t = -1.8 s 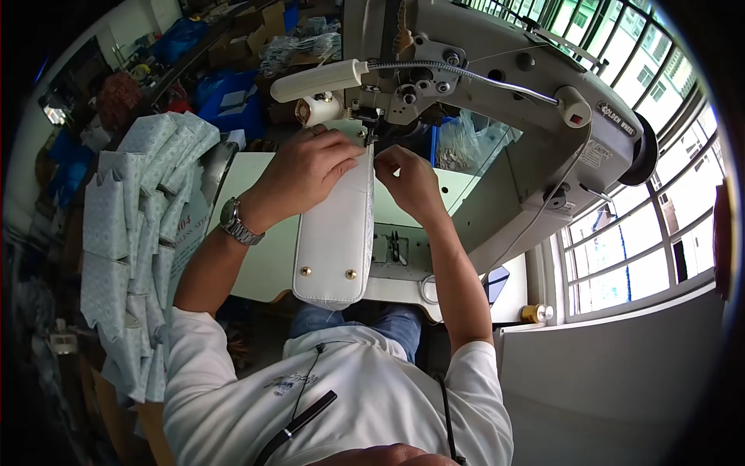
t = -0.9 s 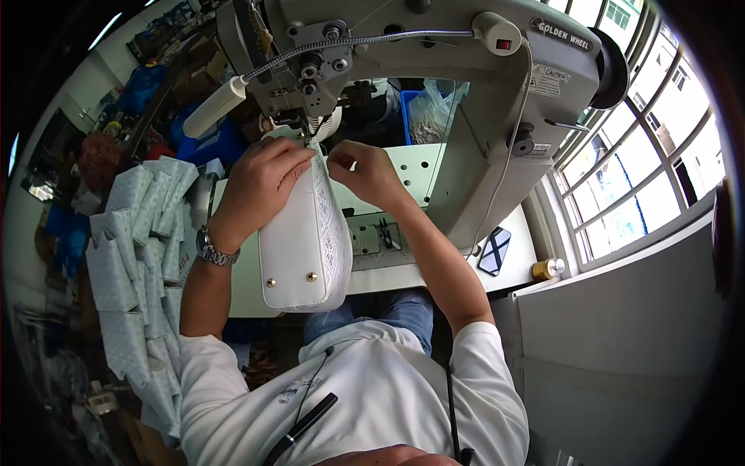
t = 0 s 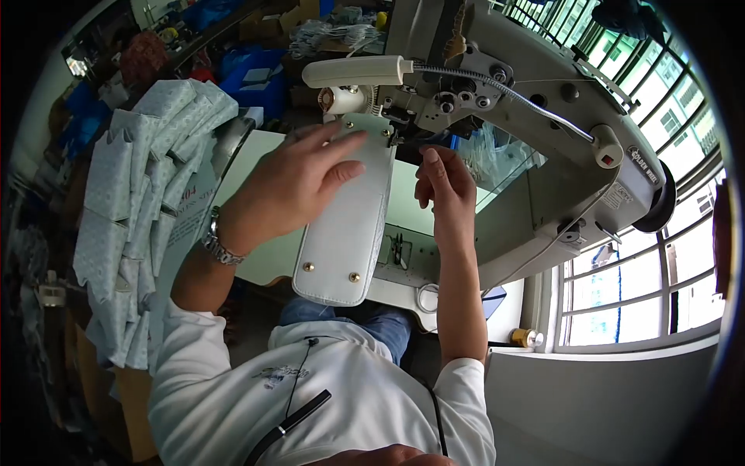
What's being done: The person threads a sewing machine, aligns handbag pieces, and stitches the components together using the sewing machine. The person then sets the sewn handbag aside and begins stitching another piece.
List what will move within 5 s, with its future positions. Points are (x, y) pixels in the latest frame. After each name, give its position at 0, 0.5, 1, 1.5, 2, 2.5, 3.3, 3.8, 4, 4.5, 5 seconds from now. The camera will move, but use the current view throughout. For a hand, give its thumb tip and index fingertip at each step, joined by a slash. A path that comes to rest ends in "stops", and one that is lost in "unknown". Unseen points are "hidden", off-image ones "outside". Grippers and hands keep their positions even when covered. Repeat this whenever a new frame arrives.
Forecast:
white patterned handbag with gold studs: (347, 216) (346, 210) (345, 207) (345, 203) (345, 201) (344, 201) (343, 202) (347, 201) (350, 203) (358, 200) (360, 186)
black sewing machine handwheel: (660, 198) (660, 198) (660, 198) (661, 203) (661, 197) (660, 196) (661, 195) (652, 184) stops
left hand: (358, 174)/(355, 132) (382, 196)/(369, 139) (382, 192)/(366, 134) (381, 188)/(364, 131) (380, 186)/(364, 129) (381, 186)/(361, 132) (379, 187)/(364, 132) (384, 182)/(363, 131) (373, 193)/(356, 135) (365, 308)/(369, 202) (370, 271)/(372, 181)
right hand: (430, 150)/(423, 153) (414, 137)/(409, 141) (408, 150)/(407, 148) (663, 159)/(657, 155) (677, 189)/(671, 185) (675, 191)/(672, 192) (662, 228)/(658, 222) (419, 239)/(414, 236) (388, 247)/(373, 247) (387, 256)/(368, 253) (387, 248)/(370, 245)

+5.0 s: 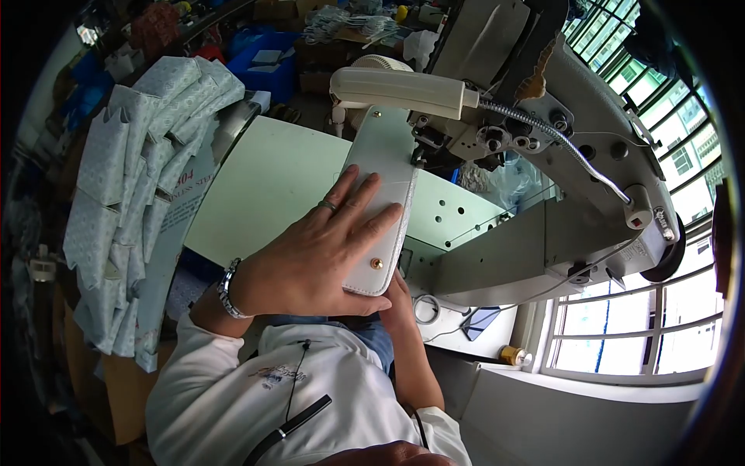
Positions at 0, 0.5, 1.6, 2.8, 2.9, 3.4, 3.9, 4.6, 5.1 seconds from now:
white patterned handbag with gold studs: (372, 200) (376, 179) (392, 177) (368, 181) (368, 202) (373, 199) (404, 289) (212, 295) (192, 294)
black thread snips: (400, 260) (400, 260) (400, 260) (400, 260) (400, 260) (400, 260) (400, 260) (403, 251) (274, 271)
left hand: (379, 303)/(392, 207) (386, 273)/(397, 184) (377, 263)/(397, 187) (377, 250)/(392, 179) (379, 204)/(383, 141) (407, 116)/(403, 99) (239, 258)/(236, 192) (181, 258)/(192, 227) (184, 254)/(194, 224)
right hand: (392, 263)/(373, 258) (427, 258)/(430, 245) (685, 239)/(682, 233) (681, 267)/(678, 254) (685, 256)/(682, 246) (681, 258)/(673, 247) (670, 272)/(670, 268) (397, 253)/(405, 253) (281, 280)/(267, 262)

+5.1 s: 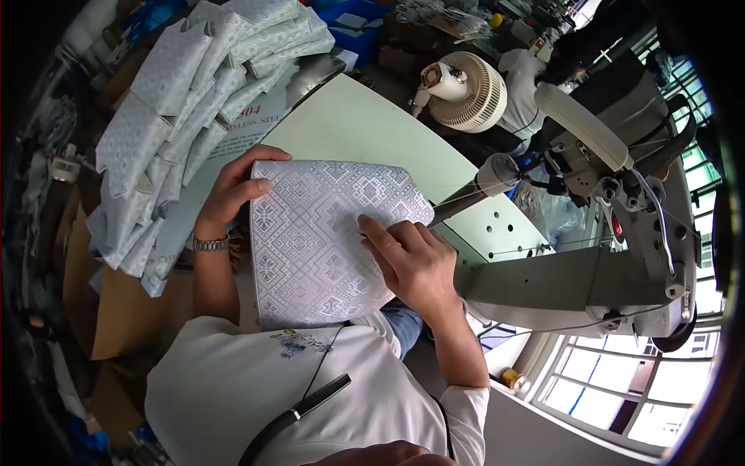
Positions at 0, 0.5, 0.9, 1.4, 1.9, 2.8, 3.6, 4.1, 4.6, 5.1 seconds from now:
white patterned handbag with gold studs: (329, 241) (229, 253) (141, 280) (55, 296) (55, 296) hidden hidden hidden hidden hidden
white patterned handbag with gold studs: (170, 66) (170, 66) (170, 66) (170, 66) (121, 140) (372, 230) (362, 159) (437, 190) (439, 188) (440, 178)
black thread snips: (365, 234) (445, 212) (441, 204) (435, 258) (448, 267) stops
left hand: (265, 187)/(284, 159) (244, 196)/(259, 169) (142, 205)/(146, 182) (101, 220)/(102, 213) (104, 165)/(106, 173) (396, 319)/(386, 309) (292, 114)/(297, 78) (510, 118)/(517, 110) (524, 138)/(525, 110) (520, 135)/(523, 117)
right hand: (373, 246)/(370, 224) (436, 206)/(434, 190) (426, 202)/(431, 196) (427, 264)/(432, 248) (450, 280)/(456, 268) (420, 234)/(419, 248) (457, 187)/(460, 200) (519, 205)/(499, 200) (481, 220)/(467, 213) (537, 206)/(535, 197)

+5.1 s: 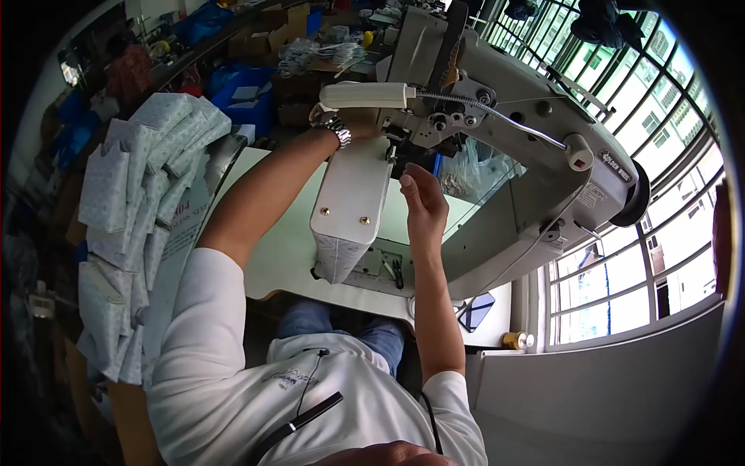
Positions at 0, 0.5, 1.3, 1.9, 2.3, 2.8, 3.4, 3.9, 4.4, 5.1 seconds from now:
white patterned handbag with gold studs: (350, 200) (358, 186) (360, 183) (357, 179) (356, 189) (362, 184) (364, 174) (369, 157) (367, 163) (356, 168)
left hand: (379, 130)/(378, 113) (367, 257)/(382, 214) (372, 250)/(385, 212) (373, 247)/(386, 206) (355, 252)/(368, 235) (360, 228)/(370, 218) (363, 193)/(376, 185) (372, 178)/(379, 168) (369, 177)/(377, 167) (373, 182)/(384, 169)
right hand: (407, 177)/(408, 171) (399, 170)/(396, 169) (396, 155)/(398, 157) (404, 160)/(401, 157) (361, 246)/(348, 253) (375, 239)/(365, 231) (376, 222)/(377, 215) (376, 219)/(373, 209) (372, 232)/(364, 226) (385, 227)/(377, 217)

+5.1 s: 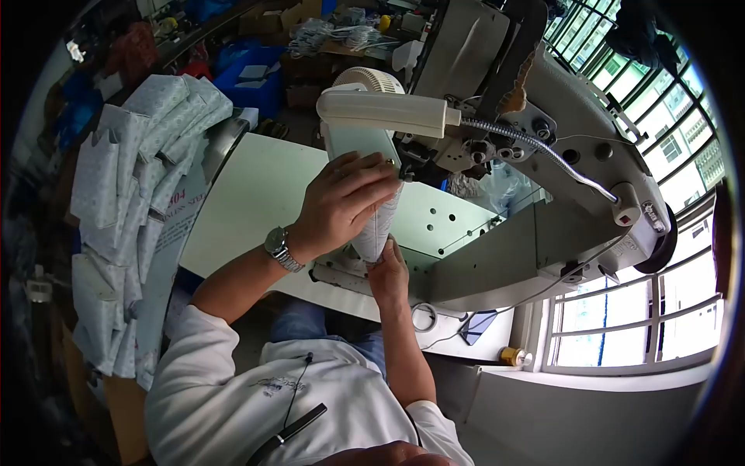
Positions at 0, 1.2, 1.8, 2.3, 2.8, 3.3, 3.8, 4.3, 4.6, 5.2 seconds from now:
white patterned handbag with gold studs: (364, 175) (330, 179) (322, 199) (325, 240) (346, 253) (357, 245) (362, 217) (367, 204) (367, 198) (368, 186)
left hand: (384, 201)/(398, 189) (373, 197)/(388, 196) (379, 184)/(392, 157) (396, 202)/(390, 158) (388, 242)/(399, 196) (355, 370)/(386, 282) (358, 325)/(394, 245) (363, 297)/(386, 258) (361, 269)/(379, 256) (362, 219)/(386, 215)
right hand: (392, 240)/(383, 226) (401, 221)/(392, 215) (403, 228)/(393, 224) (381, 263)/(366, 259) (373, 283)/(364, 280) (379, 291)/(368, 283) (380, 279)/(371, 267) (380, 267)/(374, 256) (384, 254)/(378, 245) (385, 229)/(382, 222)

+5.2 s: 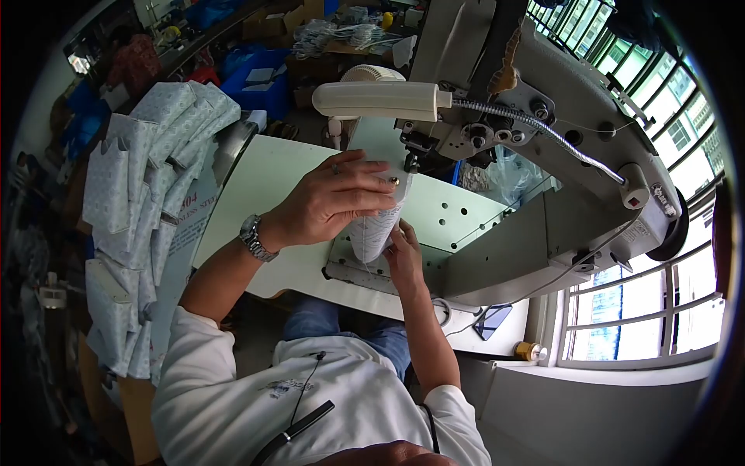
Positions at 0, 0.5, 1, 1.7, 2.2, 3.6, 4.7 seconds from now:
white patterned handbag with gold studs: (375, 181) (376, 175) (350, 165) (326, 185) (328, 174) (362, 249) (357, 240)
left hand: (369, 212)/(391, 207) (381, 186)/(400, 176) (383, 202)/(402, 180) (374, 213)/(392, 203) (373, 186)/(396, 180) (409, 206)/(391, 146) (343, 226)/(359, 184)
right hand: (395, 224)/(392, 217) (398, 214)/(392, 207) (408, 233)/(398, 225) (412, 220)/(403, 214) (406, 219)/(395, 217) (395, 270)/(375, 267) (395, 280)/(376, 277)

